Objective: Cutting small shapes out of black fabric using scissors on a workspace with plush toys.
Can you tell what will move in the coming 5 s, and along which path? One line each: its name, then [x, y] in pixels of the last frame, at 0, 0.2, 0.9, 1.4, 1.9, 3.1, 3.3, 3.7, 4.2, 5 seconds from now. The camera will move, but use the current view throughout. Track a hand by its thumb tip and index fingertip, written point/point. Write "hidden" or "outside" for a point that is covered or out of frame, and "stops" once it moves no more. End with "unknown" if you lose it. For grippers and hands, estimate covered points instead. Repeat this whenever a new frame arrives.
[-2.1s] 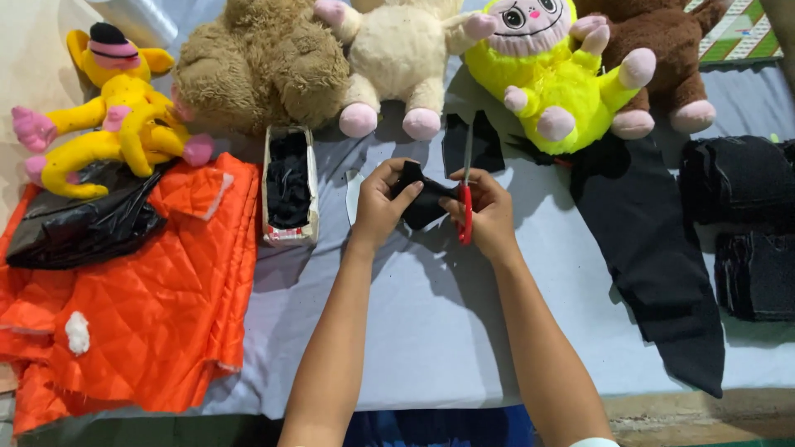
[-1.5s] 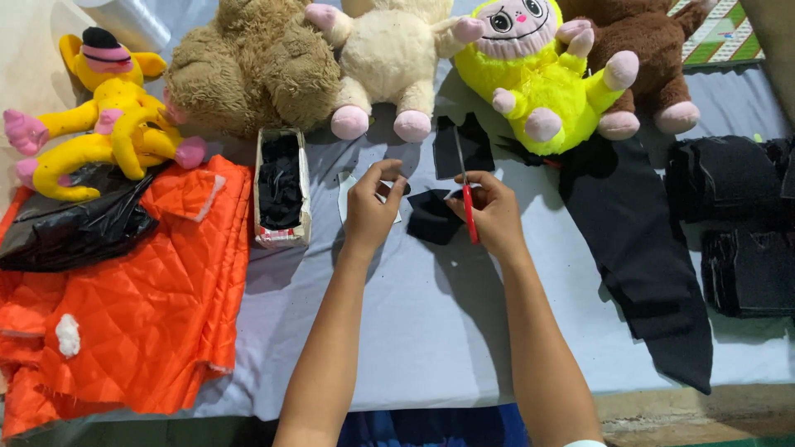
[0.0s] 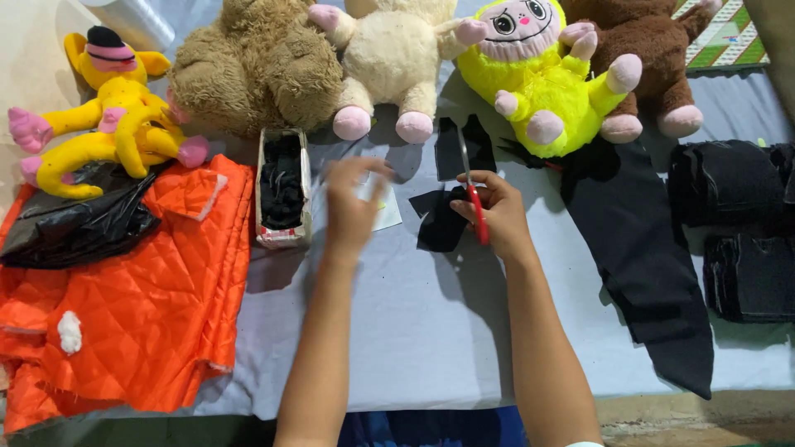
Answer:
red-handled scissors: [473, 194] [486, 191] [479, 202] [434, 217] [439, 217] [449, 225] [464, 215] [465, 209] [485, 192] [458, 197]
black vest-shaped fabric piece: [441, 220] [464, 218] [437, 211] [411, 208] [413, 209] [413, 217] [420, 218] [436, 239] [435, 234] [424, 247]
left hand: [385, 171]/[390, 167] [445, 203]/[453, 194] [425, 190]/[426, 189] [405, 178]/[412, 177] [407, 178]/[412, 178] [404, 178]/[410, 175] [415, 185]/[421, 183] [429, 219]/[433, 218] [429, 202]/[426, 189] [398, 181]/[385, 178]
right hand: [452, 208]/[460, 181] [465, 209]/[469, 181] [446, 210]/[452, 182] [422, 219]/[419, 210] [428, 219]/[422, 214] [431, 212]/[428, 209] [438, 198]/[441, 187] [446, 226]/[451, 205] [462, 188]/[481, 169] [468, 203]/[464, 179]

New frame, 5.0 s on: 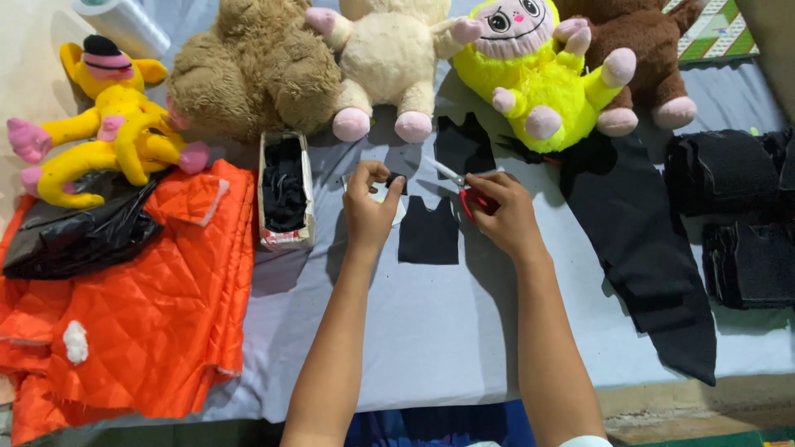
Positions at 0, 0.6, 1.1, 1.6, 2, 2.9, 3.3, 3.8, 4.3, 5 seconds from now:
small black fabric scrap: [396, 183] hidden hidden hidden [404, 203] [404, 208] [395, 199] [396, 198] [395, 198] [386, 206]
left hand: [399, 180]/[386, 178] [430, 211]/[446, 208] [446, 228]/[447, 221] [443, 213]/[444, 218] [417, 201]/[428, 191] [411, 214]/[419, 192] [399, 204]/[390, 180] [391, 205]/[396, 194] [390, 205]/[394, 194] [387, 208]/[389, 201]
right hand: [469, 200]/[464, 176] [476, 187]/[474, 187] [389, 206]/[390, 199] [383, 200]/[377, 193] [448, 167]/[449, 160] [460, 182]/[459, 177] [442, 212]/[433, 202] [442, 205]/[439, 199] [414, 197]/[414, 192] [400, 199]/[397, 192]

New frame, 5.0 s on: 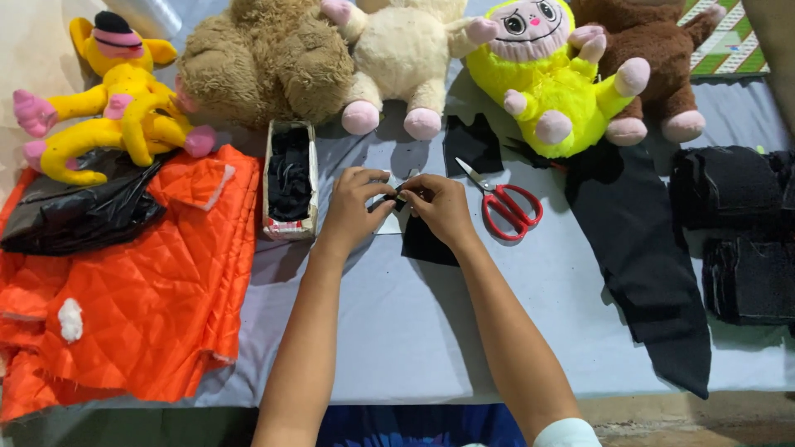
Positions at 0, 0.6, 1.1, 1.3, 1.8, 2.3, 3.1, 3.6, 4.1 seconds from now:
small green chalk: [399, 196] [399, 193] [400, 196] [399, 195] hidden hidden [412, 185] [410, 189] [407, 192]

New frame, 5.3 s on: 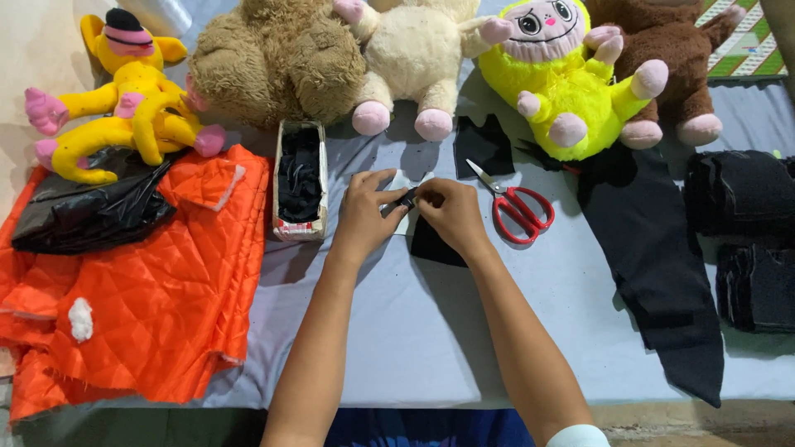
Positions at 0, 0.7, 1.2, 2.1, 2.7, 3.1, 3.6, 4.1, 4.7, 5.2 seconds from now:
small green chalk: [415, 200] [413, 196] [411, 194] [418, 189] [413, 194] [425, 186] [415, 191] stops
right hand: [422, 201]/[415, 194] [419, 198]/[413, 191] [418, 193]/[412, 185] [424, 187]/[420, 181] [419, 195]/[414, 189] [434, 186]/[427, 178] [424, 191]/[418, 183] [426, 188]/[420, 181] [424, 193]/[419, 185] [424, 194]/[421, 188]

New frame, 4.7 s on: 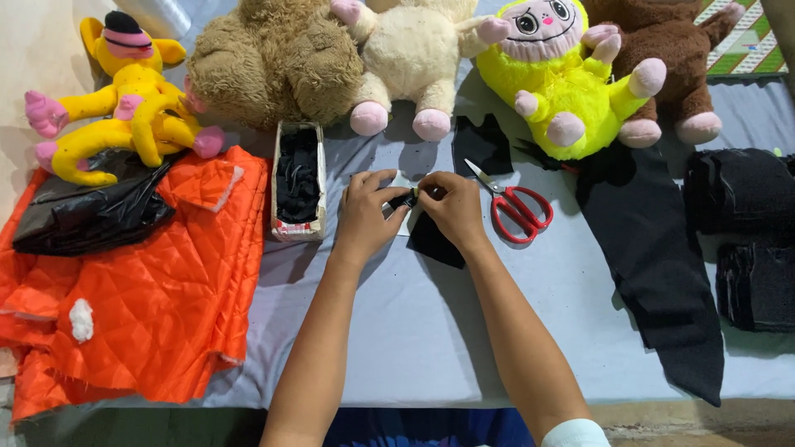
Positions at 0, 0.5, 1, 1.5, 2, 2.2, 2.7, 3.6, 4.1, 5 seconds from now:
small black fabric scrap: [402, 199] [403, 199] [404, 199] [403, 198] [402, 200] [405, 200] [403, 200] [406, 179] stops
small green chalk: [416, 191] [419, 191] [418, 187] [420, 192] [422, 185] [432, 184] [447, 201] [487, 214] [484, 216] [410, 146]
left hand: [404, 211]/[408, 194] [404, 210]/[408, 194] [404, 210]/[408, 194] [404, 211]/[408, 193] [404, 210]/[407, 192] [404, 210]/[407, 193] [401, 200]/[401, 189] [397, 186]/[406, 183] [406, 192]/[407, 167] [401, 186]/[406, 164]
right hand: [422, 192]/[416, 184] [422, 193]/[418, 187] [424, 186]/[420, 179] [425, 191]/[421, 187] [429, 187]/[423, 180] [438, 185]/[434, 179] [456, 200]/[449, 193] [506, 186]/[505, 176] [493, 220]/[488, 212] [462, 175]/[466, 167]

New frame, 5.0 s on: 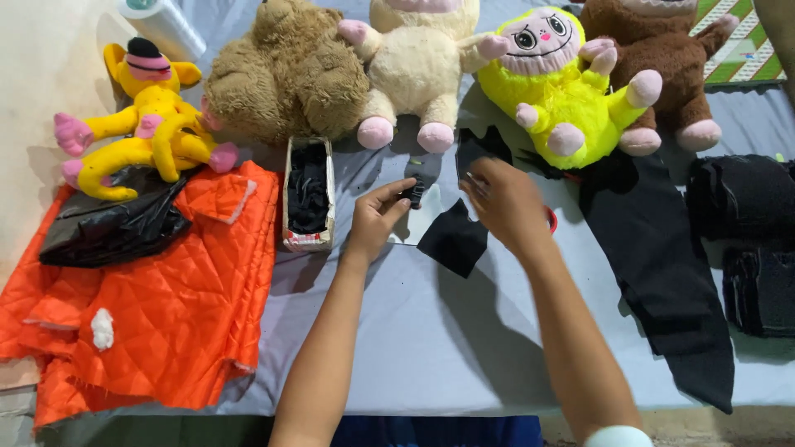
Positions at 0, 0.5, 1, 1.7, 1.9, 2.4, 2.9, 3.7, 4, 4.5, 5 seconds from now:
red-handled scissors: [506, 199] [510, 204] [486, 207] [464, 227] [460, 231] [462, 230] [463, 229] [463, 229] [463, 227] stops
small black fabric scrap: [414, 192] [419, 191] [426, 168] [428, 177] [433, 182] [439, 187] [440, 184] [440, 179] [435, 173] [455, 183] [454, 180]
left hand: [408, 198]/[412, 176] [420, 209]/[423, 179] [421, 189]/[429, 155] [423, 194]/[440, 161] [428, 200]/[448, 167] [431, 208]/[451, 176] [432, 207]/[451, 173] [431, 206]/[449, 168] [428, 202]/[441, 162] [438, 219]/[458, 175] [437, 219]/[455, 172]
right hand: [467, 186]/[471, 178] [525, 235]/[531, 216] [495, 227]/[478, 190] [464, 245]/[445, 223] [460, 244]/[443, 225] [459, 244]/[442, 225] [462, 245]/[446, 223] [457, 243]/[444, 217] [462, 244]/[446, 222] stops

